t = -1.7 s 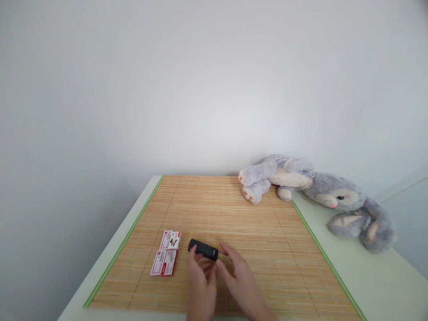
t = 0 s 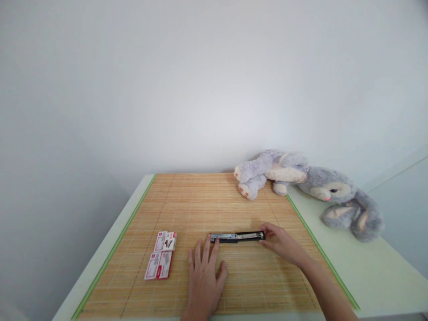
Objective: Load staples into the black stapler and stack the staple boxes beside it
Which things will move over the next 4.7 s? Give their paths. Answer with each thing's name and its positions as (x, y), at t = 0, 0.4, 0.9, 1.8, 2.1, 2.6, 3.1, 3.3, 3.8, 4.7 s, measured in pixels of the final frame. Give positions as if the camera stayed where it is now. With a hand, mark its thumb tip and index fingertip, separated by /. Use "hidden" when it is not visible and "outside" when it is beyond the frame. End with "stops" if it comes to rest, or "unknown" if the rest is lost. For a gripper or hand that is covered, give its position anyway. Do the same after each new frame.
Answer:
black stapler: (237, 237) (237, 237) (237, 237) (237, 237) (237, 237) (237, 237) (237, 237) (237, 237) (237, 237) (241, 251)
red and white staple box: (164, 265) (165, 263) (227, 269) (233, 266) (222, 267) (230, 265) (232, 268) stops
left hand: (219, 263)/(220, 241) (175, 266)/(169, 253) (223, 278)/(229, 258) (218, 278)/(218, 262) (218, 277)/(218, 262) (218, 277)/(218, 262) (225, 279)/(224, 262) (227, 281)/(226, 261) (217, 246)/(217, 237) (223, 259)/(223, 247)
right hand: (263, 241)/(261, 235) (275, 253)/(273, 244) (243, 268)/(238, 272) (241, 272)/(236, 254) (229, 265)/(228, 268) (243, 264)/(243, 268) (248, 275)/(241, 263) (243, 278)/(235, 258) (235, 263)/(230, 260) (233, 253)/(228, 250)

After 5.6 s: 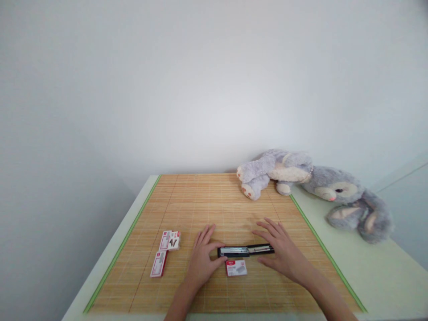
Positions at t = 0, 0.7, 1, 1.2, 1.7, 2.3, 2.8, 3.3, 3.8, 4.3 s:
black stapler: (245, 251) (234, 249) (228, 249) (232, 246) (244, 243) (239, 254) (234, 256) stops
red and white staple box: (236, 268) (236, 268) (236, 268) (236, 268) (225, 259) (226, 266) stops
left hand: (225, 258)/(225, 247) (225, 260)/(225, 245) (225, 258)/(224, 247) (221, 254)/(221, 242) (228, 263)/(232, 250) (228, 284)/(228, 254) (226, 283)/(230, 254) (196, 253)/(198, 246) (163, 260)/(157, 256) (165, 241)/(158, 238)
right hand: (263, 258)/(254, 235) (236, 252)/(232, 245) (230, 257)/(225, 251) (235, 251)/(232, 246) (240, 241)/(241, 234) (240, 252)/(241, 255) (235, 256)/(237, 262) (250, 256)/(247, 256) (261, 259)/(258, 258) (261, 260)/(257, 257)

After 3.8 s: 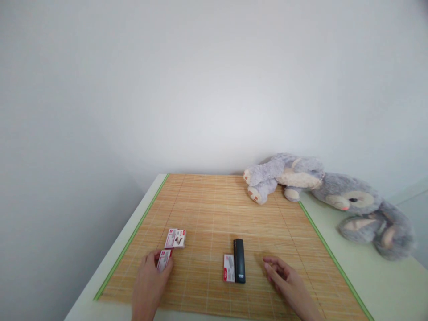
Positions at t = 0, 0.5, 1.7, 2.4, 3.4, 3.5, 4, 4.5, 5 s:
pink-bordered white staple box: (171, 238) (168, 236) (229, 268) (229, 267) hidden hidden hidden hidden hidden
pink-bordered white staple box: (164, 259) hidden (163, 261) (163, 261) (228, 268) stops
small white box with stapler picture: (180, 238) (180, 238) (180, 238) (180, 238) (180, 238) (180, 238) (180, 238) (213, 238) (228, 244)
left hand: (169, 257)/(163, 252) (171, 238)/(165, 235) (231, 283)/(232, 264) (203, 274)/(196, 245) (230, 283)/(233, 259) (230, 283)/(233, 259) (211, 250)/(208, 238) (214, 235)/(213, 233) (229, 241)/(230, 243)
right hand: (267, 265)/(263, 263) (267, 266)/(262, 263) (244, 265)/(239, 256) (248, 269)/(247, 253) (244, 273)/(241, 259) (244, 272)/(241, 261) (242, 283)/(248, 255) (239, 286)/(243, 246) (240, 284)/(237, 253)

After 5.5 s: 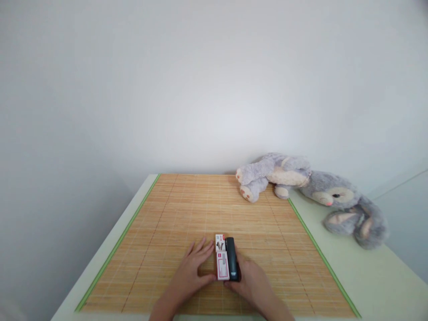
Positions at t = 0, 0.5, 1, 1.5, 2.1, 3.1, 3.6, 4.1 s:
black stapler: (231, 259) (232, 259) (232, 259) (232, 258) (232, 259) (232, 258) (259, 255) (294, 257)
pink-bordered white staple box: (223, 266) (222, 267) (223, 265) (222, 266) (222, 265) (222, 264) (251, 262) (287, 263)
small white box with stapler picture: (220, 243) (220, 243) (221, 241) (221, 242) (221, 242) (222, 242) (245, 241) (278, 242)
left hand: (215, 280)/(216, 246) (215, 279)/(219, 249) (220, 278)/(221, 251) (226, 286)/(217, 248) (221, 288)/(213, 241) (229, 274)/(213, 244) (263, 281)/(241, 243) unknown
right hand: (233, 284)/(230, 250) (234, 283)/(229, 251) (232, 282)/(230, 248) (235, 282)/(229, 251) (233, 284)/(230, 250) (234, 281)/(230, 249) (260, 276)/(251, 251) (296, 281)/(288, 258)

